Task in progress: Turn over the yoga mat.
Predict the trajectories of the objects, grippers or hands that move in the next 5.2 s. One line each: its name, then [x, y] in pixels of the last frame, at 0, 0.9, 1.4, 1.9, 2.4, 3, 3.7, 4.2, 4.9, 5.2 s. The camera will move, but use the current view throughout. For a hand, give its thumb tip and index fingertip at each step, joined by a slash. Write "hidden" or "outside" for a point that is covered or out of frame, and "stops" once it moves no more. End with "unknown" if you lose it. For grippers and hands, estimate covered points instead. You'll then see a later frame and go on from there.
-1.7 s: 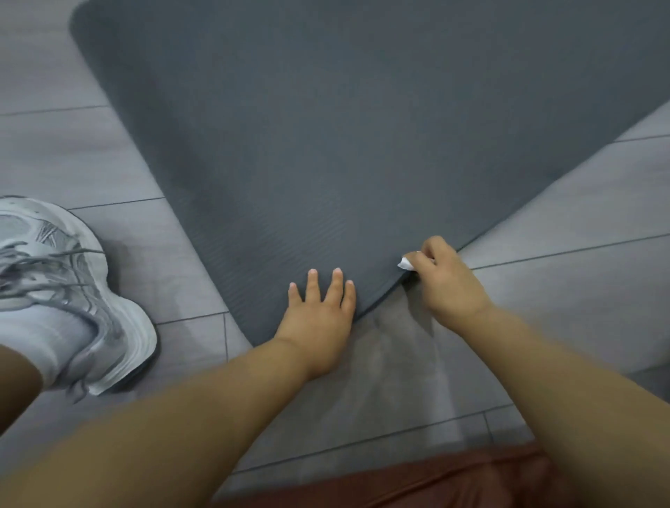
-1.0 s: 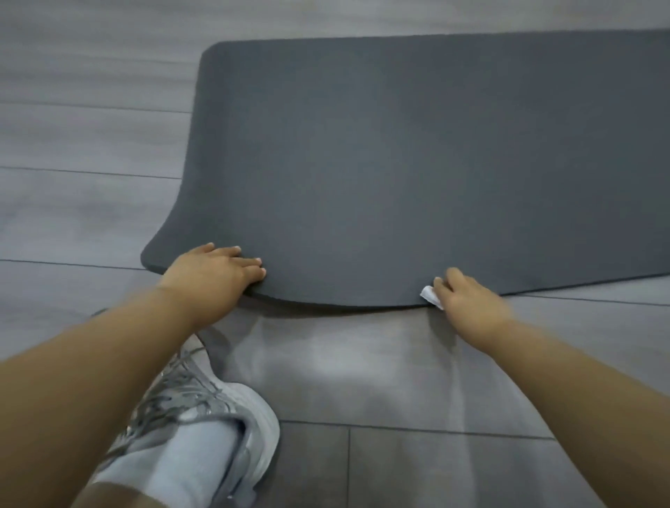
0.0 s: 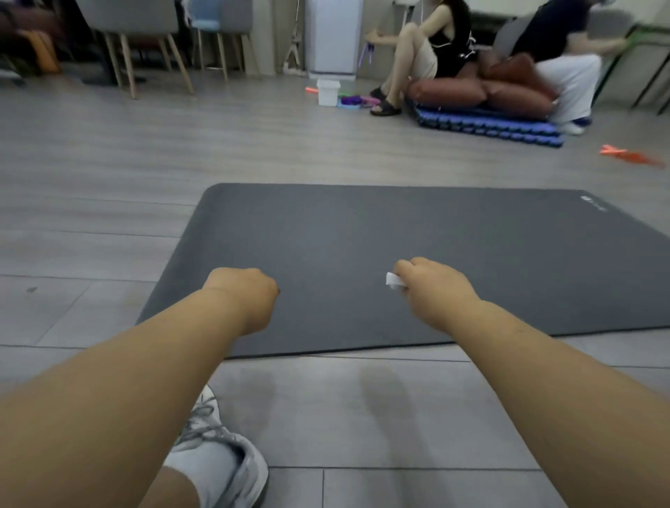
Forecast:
white wet wipe: [395, 281] outside outside outside outside outside outside stops
left hand: [257, 299]/[266, 295] [509, 166]/[504, 159] outside outside outside outside outside outside outside outside
right hand: [415, 286]/[404, 283] outside outside outside outside outside outside outside outside outside

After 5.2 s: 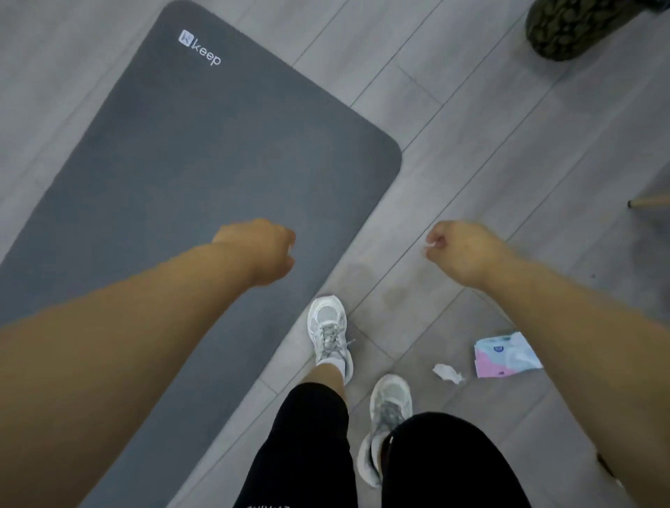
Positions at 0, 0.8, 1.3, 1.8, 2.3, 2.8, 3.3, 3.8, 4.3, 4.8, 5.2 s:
gray yoga mat: [173, 241] [280, 140] [295, 109] [299, 130] outside hidden hidden hidden hidden hidden hidden
left hand: [291, 254]/[289, 245] [323, 159]/[318, 139] [337, 140]/[347, 100] [299, 116]/[296, 103] outside unknown
right hand: [421, 247]/[426, 240] [373, 155]/[387, 132] [374, 163]/[380, 149] [362, 133]/[370, 127] outside unknown

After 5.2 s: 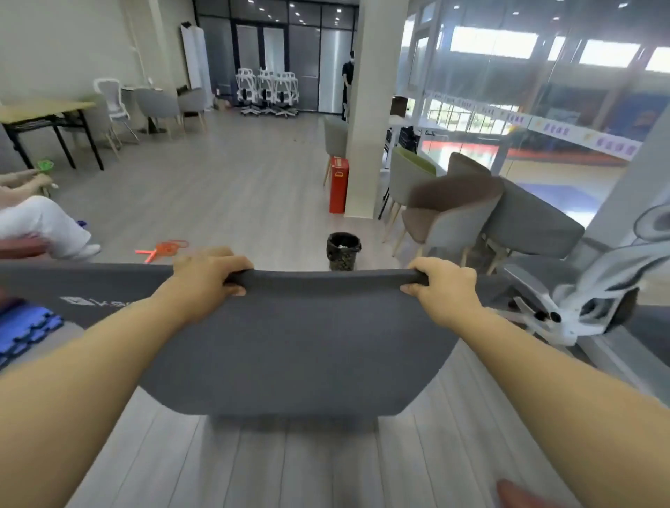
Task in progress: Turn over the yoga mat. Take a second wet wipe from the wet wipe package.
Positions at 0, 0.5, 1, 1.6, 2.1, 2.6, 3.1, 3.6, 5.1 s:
gray yoga mat: [298, 356] outside outside outside hidden hidden hidden hidden hidden
left hand: [242, 287]/[252, 272] outside outside outside unknown
right hand: [406, 278]/[411, 280] outside outside outside unknown

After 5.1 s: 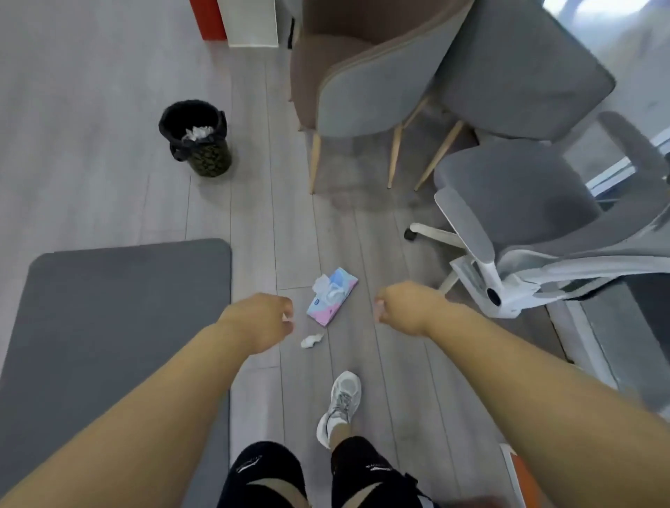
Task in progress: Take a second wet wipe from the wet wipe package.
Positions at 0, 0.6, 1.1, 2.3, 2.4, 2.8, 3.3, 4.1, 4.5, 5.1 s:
white wet wipe: hidden [331, 286] [331, 286] [336, 291] [337, 293] [337, 295] [344, 300] [346, 302] [341, 308] [320, 257]
left hand: [295, 320]/[290, 314] [306, 302]/[303, 298] [323, 294]/[323, 287] [331, 295]/[333, 289] [331, 296]/[332, 289] [331, 297]/[334, 290] [342, 295]/[341, 299] [337, 291]/[335, 294] [327, 306]/[330, 298] [308, 283]/[310, 284]
right hand: [380, 311]/[380, 306] [350, 306]/[351, 304] [345, 291]/[345, 284] [360, 283]/[362, 287] [359, 285]/[360, 288] [347, 301]/[349, 303] [348, 297]/[349, 302] [360, 295]/[359, 301] [352, 307]/[351, 309] [326, 279]/[334, 278]

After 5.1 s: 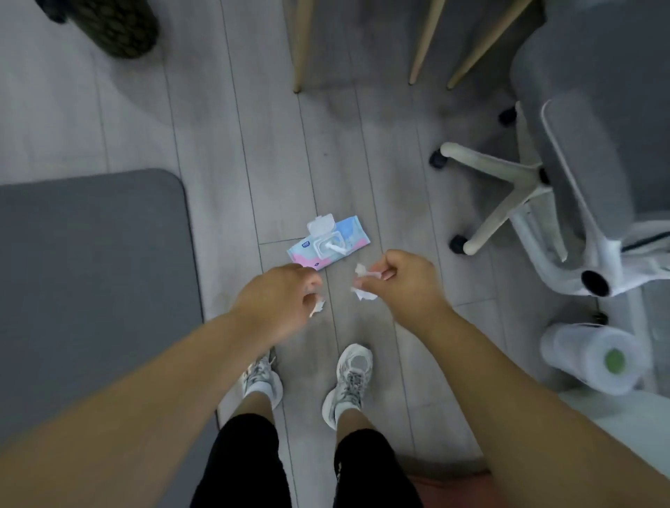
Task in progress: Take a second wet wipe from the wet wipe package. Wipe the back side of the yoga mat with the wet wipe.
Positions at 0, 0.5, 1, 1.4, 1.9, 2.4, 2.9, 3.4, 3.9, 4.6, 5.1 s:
white wet wipe: [365, 284] hidden hidden hidden hidden hidden hidden outside outside outside outside

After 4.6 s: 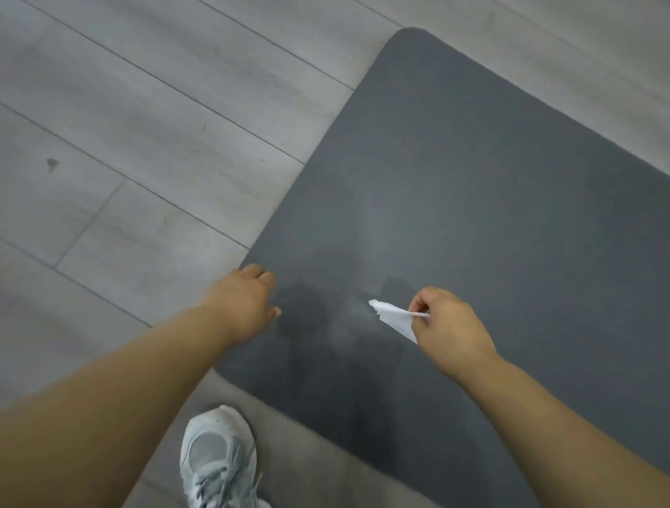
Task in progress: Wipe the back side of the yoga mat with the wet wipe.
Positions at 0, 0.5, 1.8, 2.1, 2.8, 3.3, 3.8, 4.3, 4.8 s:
white wet wipe: [398, 318] [329, 193] [231, 305] [233, 345] [301, 239] [297, 331] [378, 213] [315, 397] [430, 236]
left hand: [283, 304]/[276, 272] [288, 261]/[286, 219] [188, 296]/[198, 269] [206, 293]/[209, 272] [238, 280]/[247, 258] [251, 295]/[256, 263] [286, 289]/[294, 257] [294, 295]/[292, 260] [329, 298]/[338, 260]
right hand: [428, 316]/[415, 316] [328, 214]/[333, 198] [246, 316]/[235, 309] [246, 348]/[242, 346] [310, 253]/[304, 243] [303, 339]/[300, 337] [381, 221]/[377, 225] [332, 392]/[328, 394] [431, 246]/[426, 246]

